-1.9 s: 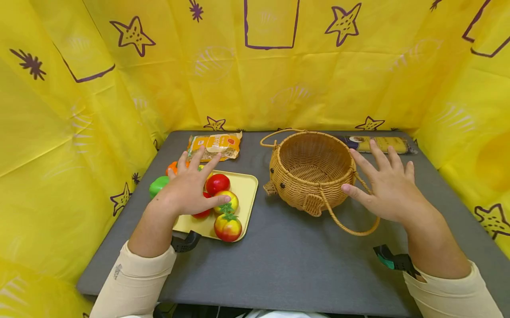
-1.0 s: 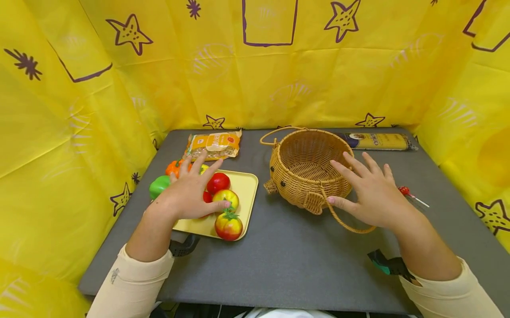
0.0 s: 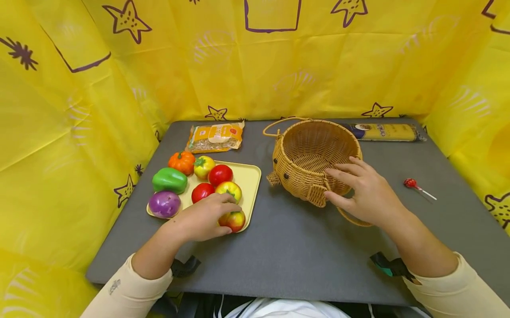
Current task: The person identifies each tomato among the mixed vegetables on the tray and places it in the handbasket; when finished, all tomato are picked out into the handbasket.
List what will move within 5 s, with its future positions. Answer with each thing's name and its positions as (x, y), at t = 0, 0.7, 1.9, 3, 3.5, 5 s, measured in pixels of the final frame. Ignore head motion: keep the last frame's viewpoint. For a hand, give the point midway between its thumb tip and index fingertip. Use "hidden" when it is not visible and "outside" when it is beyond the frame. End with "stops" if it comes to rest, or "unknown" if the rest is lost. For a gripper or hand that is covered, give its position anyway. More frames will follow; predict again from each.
red and yellow tomato: (233, 220) (233, 218) (254, 169) (309, 155) (312, 161) (312, 161)
left hand: (232, 223) (231, 221) (251, 171) (308, 154) (296, 149) (227, 195)

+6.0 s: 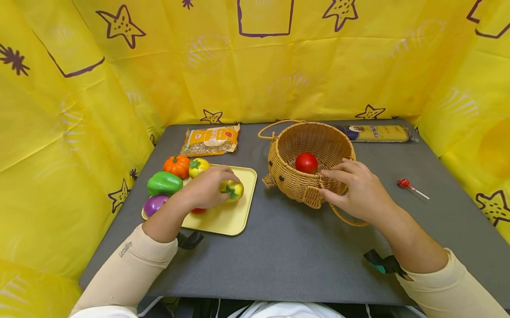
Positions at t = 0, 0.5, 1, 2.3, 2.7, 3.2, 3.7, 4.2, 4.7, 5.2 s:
yellow-topped tomato: (233, 190) (246, 169) (277, 143) hidden hidden hidden hidden hidden hidden hidden
red tomato with yellow patch: (216, 175) (216, 175) (216, 175) (216, 175) (216, 175) (220, 178) (219, 179) (228, 169) (244, 150) (280, 131)
left hand: (230, 192) (244, 170) (275, 142) (275, 152) (240, 161) (219, 178) (218, 178) (228, 169) (244, 147) (280, 129)

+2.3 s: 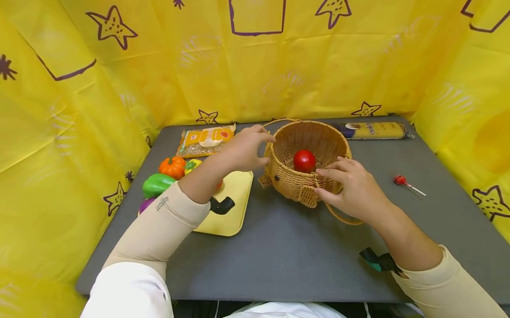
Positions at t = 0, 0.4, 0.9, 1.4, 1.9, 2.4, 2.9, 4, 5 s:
red tomato with yellow patch: (209, 178) (209, 178) (215, 180) (214, 180) (222, 170) (238, 150) (273, 131) (286, 160) (286, 160)
left hand: (270, 152) (235, 162) (214, 179) (214, 179) (223, 170) (238, 147) (274, 129) (280, 146) (203, 187)

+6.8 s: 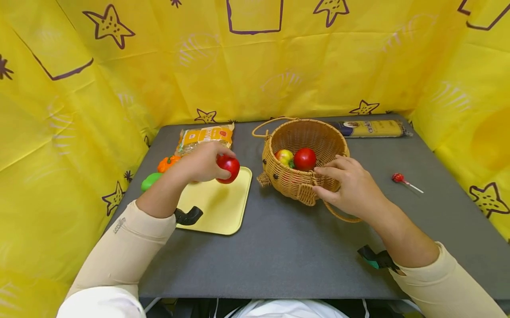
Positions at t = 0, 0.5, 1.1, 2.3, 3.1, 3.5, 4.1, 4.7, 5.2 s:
red tomato: (227, 169) (254, 145) (293, 141) (293, 157) stops
yellow-topped red tomato: (195, 167) (195, 167) (195, 167) (195, 167) (195, 167) (195, 174) (199, 169) (222, 155) (255, 139)
left hand: (228, 167) (255, 143) (295, 142) (270, 147) (208, 156) (203, 164) (199, 166) (221, 151) (255, 137)

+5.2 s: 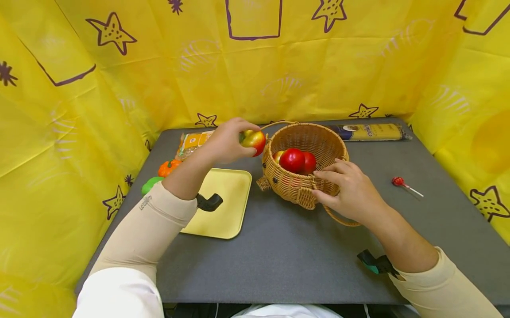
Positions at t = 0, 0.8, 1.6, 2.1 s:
yellow-topped red tomato: (253, 142) (304, 158) (317, 171) (317, 171)
left hand: (255, 140) (308, 156) (277, 160) (235, 175)

